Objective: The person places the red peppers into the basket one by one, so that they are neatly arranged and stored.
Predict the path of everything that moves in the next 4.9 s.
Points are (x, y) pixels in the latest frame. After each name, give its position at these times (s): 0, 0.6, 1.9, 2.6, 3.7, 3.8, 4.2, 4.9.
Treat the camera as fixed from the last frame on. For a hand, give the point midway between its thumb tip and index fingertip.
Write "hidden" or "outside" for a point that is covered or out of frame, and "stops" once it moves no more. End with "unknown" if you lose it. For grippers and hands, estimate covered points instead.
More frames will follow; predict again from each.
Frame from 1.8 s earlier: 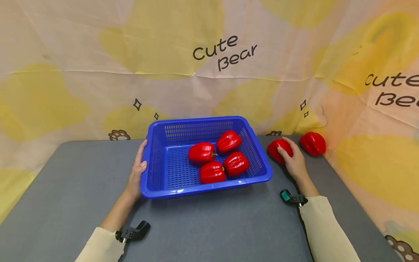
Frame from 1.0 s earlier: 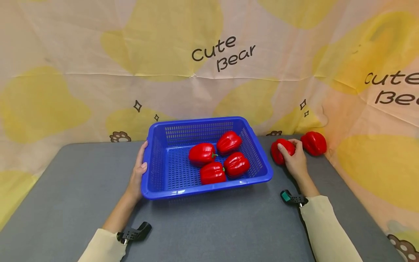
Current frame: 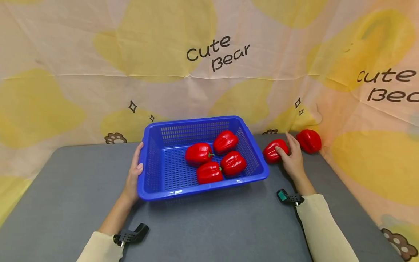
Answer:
red bell pepper: (276, 151) (273, 151) (276, 149) (283, 140) (217, 130) (205, 128) (187, 138) (174, 158)
right hand: (279, 140) (269, 146) (273, 145) (283, 133) (210, 126) (198, 124) (176, 134) (162, 157)

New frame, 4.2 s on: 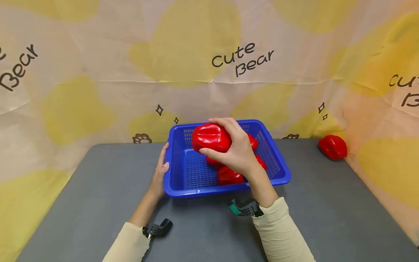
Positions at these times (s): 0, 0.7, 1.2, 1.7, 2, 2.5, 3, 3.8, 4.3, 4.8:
red bell pepper: (211, 139) (197, 158) (193, 167) (198, 170) (201, 175) (202, 177) stops
right hand: (202, 135) (188, 156) (184, 166) (187, 171) (190, 176) (191, 175) (194, 173) stops

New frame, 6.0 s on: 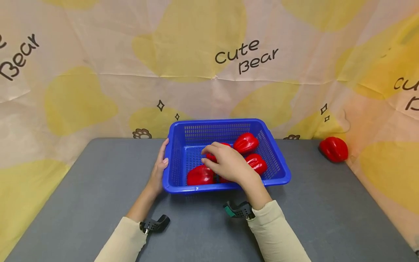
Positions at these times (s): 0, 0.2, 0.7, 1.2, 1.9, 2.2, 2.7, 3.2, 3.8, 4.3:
red bell pepper: (333, 149) (333, 149) (333, 149) (333, 149) (335, 148) (333, 148) (328, 148) (321, 150) (309, 153) (302, 155)
right hand: (200, 159) (213, 151) (302, 138) (330, 153) (339, 148) (335, 146) (330, 146) (323, 147) (310, 150) (303, 151)

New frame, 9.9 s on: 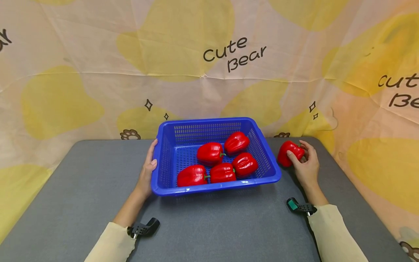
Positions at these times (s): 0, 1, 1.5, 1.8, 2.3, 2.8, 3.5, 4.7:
red bell pepper: (290, 154) (289, 155) (286, 154) (285, 156) (283, 157) (282, 159) (283, 161) (284, 164)
right hand: (293, 146) (292, 148) (284, 150) (280, 155) (279, 155) (277, 154) (277, 156) (276, 162)

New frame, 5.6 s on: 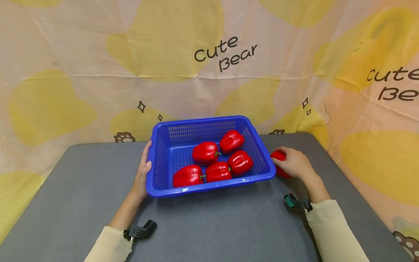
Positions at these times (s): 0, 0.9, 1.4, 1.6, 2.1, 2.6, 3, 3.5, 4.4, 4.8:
red bell pepper: (280, 163) (280, 163) (280, 159) (280, 156) (283, 154) (284, 153) (287, 153) (294, 141) (243, 119) (206, 122)
right hand: (271, 155) (272, 154) (273, 149) (275, 146) (281, 142) (282, 143) (286, 144) (294, 131) (238, 107) (199, 110)

